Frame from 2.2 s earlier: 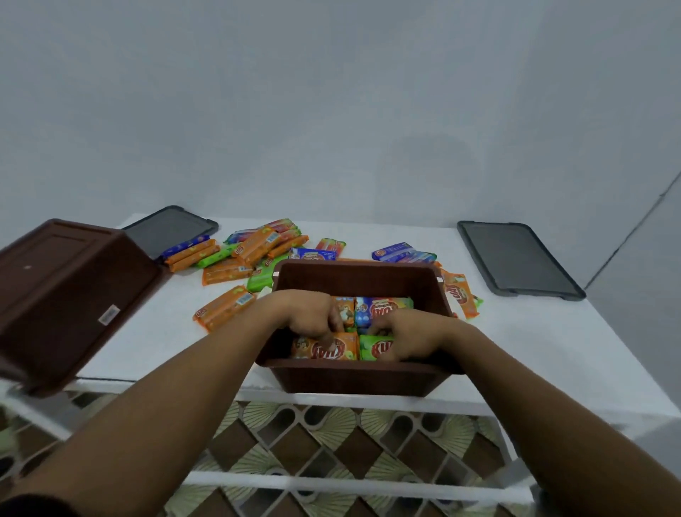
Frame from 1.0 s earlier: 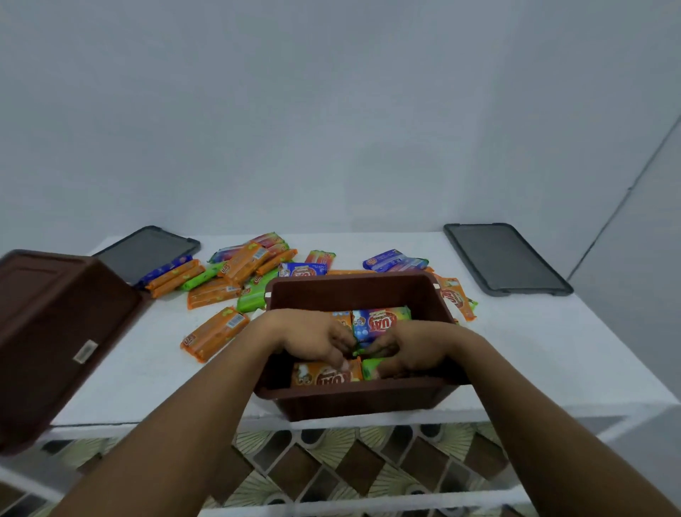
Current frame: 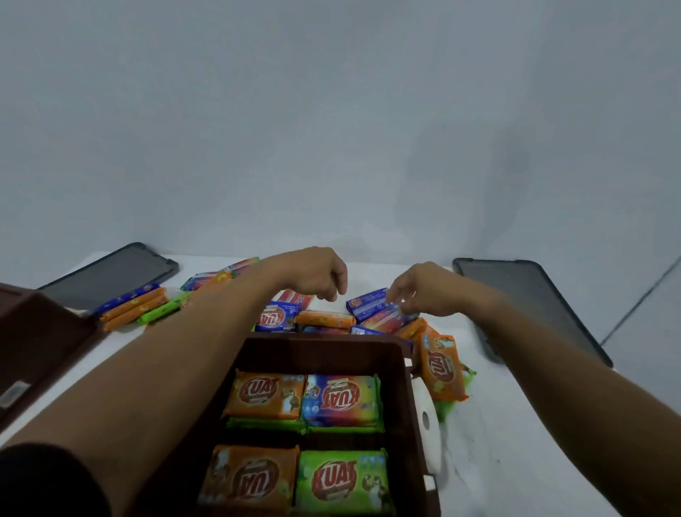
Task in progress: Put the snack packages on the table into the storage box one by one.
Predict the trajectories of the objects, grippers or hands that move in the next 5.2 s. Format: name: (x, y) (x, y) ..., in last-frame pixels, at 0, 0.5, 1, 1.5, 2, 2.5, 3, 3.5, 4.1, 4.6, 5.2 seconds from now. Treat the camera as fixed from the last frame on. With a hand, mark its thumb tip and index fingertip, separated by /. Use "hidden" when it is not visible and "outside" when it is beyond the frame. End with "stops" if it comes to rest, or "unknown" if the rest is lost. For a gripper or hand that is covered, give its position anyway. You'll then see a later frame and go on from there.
orange snack packet: (325, 319) (337, 318) (332, 306) (323, 282) (290, 336) (284, 383) (289, 380) (286, 388) (275, 385) stops
rainbow snack packet: (387, 319) (384, 320) (383, 301) (386, 277) (342, 330) (337, 389) (335, 388) (335, 390) (343, 390) stops
left hand: (334, 293)/(341, 292) (320, 325)/(338, 303) (323, 293)/(330, 300) (326, 315)/(331, 267) (281, 373)/(303, 311) (276, 415)/(288, 354) (275, 415)/(286, 355) (275, 404)/(271, 392) (270, 319)/(278, 315) (324, 273)/(343, 275) (351, 284)/(354, 292)
right hand: (402, 308)/(389, 300) (401, 326)/(375, 314) (394, 287)/(383, 290) (379, 308)/(378, 261) (333, 365)/(335, 311) (317, 422)/(324, 350) (308, 424)/(319, 363) (312, 408)/(314, 378) (340, 337)/(338, 339) (404, 288)/(400, 288) (402, 325)/(387, 318)

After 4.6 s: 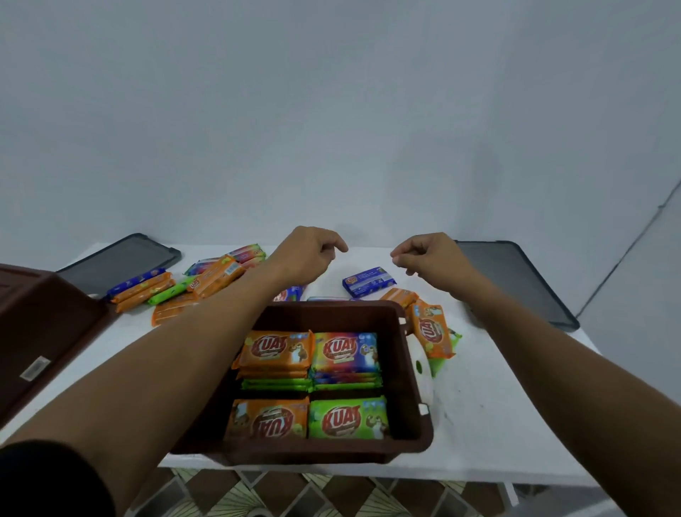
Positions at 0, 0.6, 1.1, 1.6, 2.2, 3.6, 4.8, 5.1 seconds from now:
blue snack packet: (368, 281) (368, 281) (376, 275) (340, 264) (303, 273) (271, 407) (270, 415) (270, 415)
blue snack packet: (379, 307) (379, 307) (382, 308) (393, 280) (372, 264) (338, 410) (348, 415) (348, 415)
left hand: (325, 248)/(342, 250) (348, 261)/(351, 268) (365, 295)/(362, 280) (332, 266)/(333, 269) (317, 262)/(318, 270) (265, 416)/(293, 393) (365, 271)/(367, 274) (391, 288)/(386, 289)
right hand: (397, 259)/(394, 259) (396, 294)/(382, 290) (380, 309)/(377, 308) (391, 284)/(389, 277) (358, 247)/(350, 260) (332, 417)/(323, 397) (410, 280)/(405, 276) (416, 321)/(445, 310)

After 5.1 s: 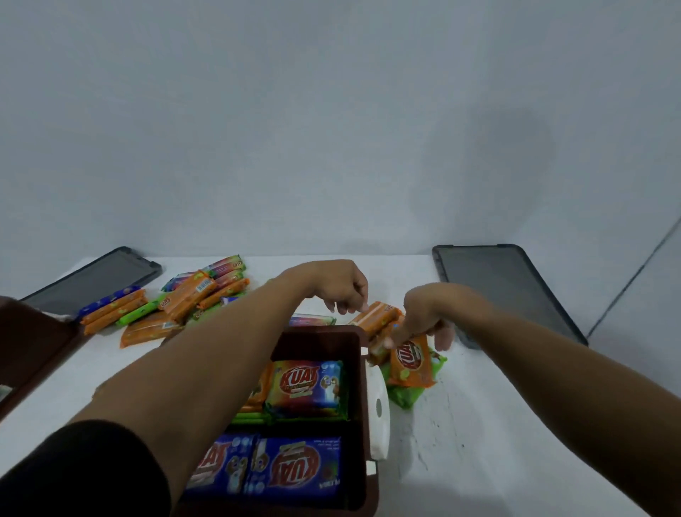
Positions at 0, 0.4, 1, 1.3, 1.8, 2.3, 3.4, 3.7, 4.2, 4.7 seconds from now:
orange snack packet: (375, 319) (379, 316) (326, 270) (284, 271) (222, 344) (223, 380) (234, 372) stops
orange snack packet: (411, 359) (411, 356) (383, 287) (352, 285) (312, 349) (302, 384) (307, 374) stops
green snack packet: (413, 386) (413, 386) (413, 386) (413, 386) (413, 386) (413, 386) (413, 386) (413, 386) (413, 386) (407, 373)
left hand: (364, 307)/(359, 308) (383, 338)/(363, 318) (335, 263)/(334, 265) (297, 262)/(294, 263) (233, 340)/(240, 321) (239, 371)/(246, 355) (237, 344)/(231, 345) (266, 316)/(265, 324) (330, 292)/(333, 298) (389, 331)/(374, 324)
right hand: (389, 346)/(425, 331) (385, 360)/(408, 340) (377, 298)/(372, 270) (347, 301)/(341, 260) (308, 374)/(294, 323) (294, 404)/(285, 365) (304, 350)/(305, 339) (356, 309)/(352, 304) (399, 329)/(386, 326) (432, 390)/(389, 358)

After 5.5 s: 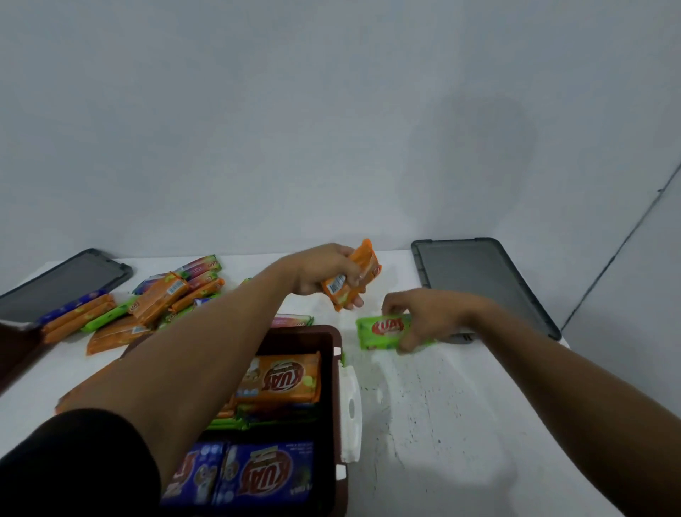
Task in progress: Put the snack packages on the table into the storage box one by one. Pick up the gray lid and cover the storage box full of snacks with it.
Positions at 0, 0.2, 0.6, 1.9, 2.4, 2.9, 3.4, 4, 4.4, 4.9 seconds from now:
orange snack packet: (351, 275) (317, 268) (206, 316) (169, 461) stops
green snack packet: (389, 330) (378, 297) (299, 319) (250, 460) (262, 458) stops
left hand: (354, 287)/(364, 278) (336, 269)/(346, 264) (230, 316)/(260, 309) (166, 491)/(214, 447) (150, 435)/(178, 405) (109, 385)/(113, 384) (121, 340)/(123, 343) (408, 226)/(409, 227) (435, 242)/(442, 239) (448, 244)/(432, 239)
right hand: (398, 351)/(384, 321) (387, 321)/(377, 295) (303, 351)/(295, 306) (221, 476)/(232, 433) (207, 435)/(224, 399) (336, 383)/(347, 396) (365, 369)/(359, 392) (495, 318)/(499, 316) (493, 355)/(487, 341) (494, 343)/(490, 345)

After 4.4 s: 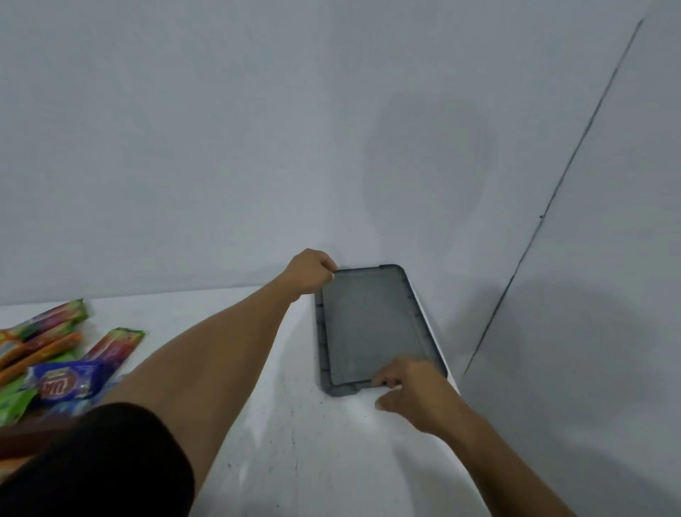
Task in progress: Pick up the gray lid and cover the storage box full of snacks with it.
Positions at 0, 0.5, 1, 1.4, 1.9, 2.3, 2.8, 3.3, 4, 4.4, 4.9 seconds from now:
gray plastic lid: (376, 325) (377, 329) (308, 291) (93, 302) outside outside outside outside outside outside outside
brown storage box: (32, 442) (32, 442) (32, 442) (32, 442) (32, 442) (32, 442) (32, 442) outside outside outside outside
left hand: (327, 277)/(336, 273) (349, 274)/(337, 269) (242, 224)/(255, 224) outside outside outside outside outside outside outside outside
right hand: (377, 404)/(373, 387) (379, 390)/(377, 391) (376, 348)/(370, 348) (284, 338)/(269, 345) (98, 457)/(103, 446) (111, 498)/(101, 503) outside/(156, 494) (161, 514)/outside (109, 515)/outside (119, 512)/outside (123, 511)/outside

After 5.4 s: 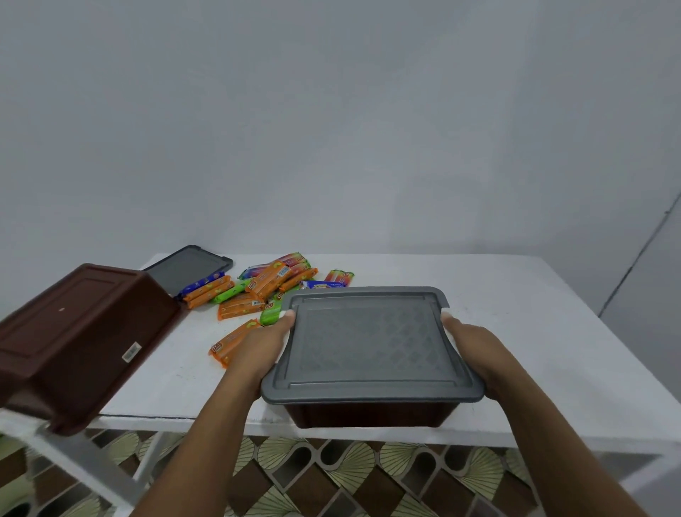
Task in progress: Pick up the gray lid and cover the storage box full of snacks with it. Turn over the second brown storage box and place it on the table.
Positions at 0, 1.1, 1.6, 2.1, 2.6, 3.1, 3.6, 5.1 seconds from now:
gray plastic lid: (369, 341) (432, 217) stops
brown storage box: (370, 384) (412, 272) stops
brown storage box: (85, 341) (85, 341) (85, 341) (85, 341) (85, 341) (85, 341) (121, 347) (318, 312)
left hand: (285, 302)/(280, 320) (373, 204)/(362, 223) (372, 212)/(366, 233) (362, 206)/(360, 217) (295, 205)/(302, 203) (115, 264)/(125, 260) (5, 402)/(22, 322) (182, 246)/(220, 270)
right hand: (447, 307)/(438, 333) (479, 205)/(478, 227) (473, 213)/(470, 235) (475, 203)/(478, 210) (355, 195)/(352, 193) (172, 247)/(166, 242) (105, 300)/(112, 267) (379, 241)/(373, 258)

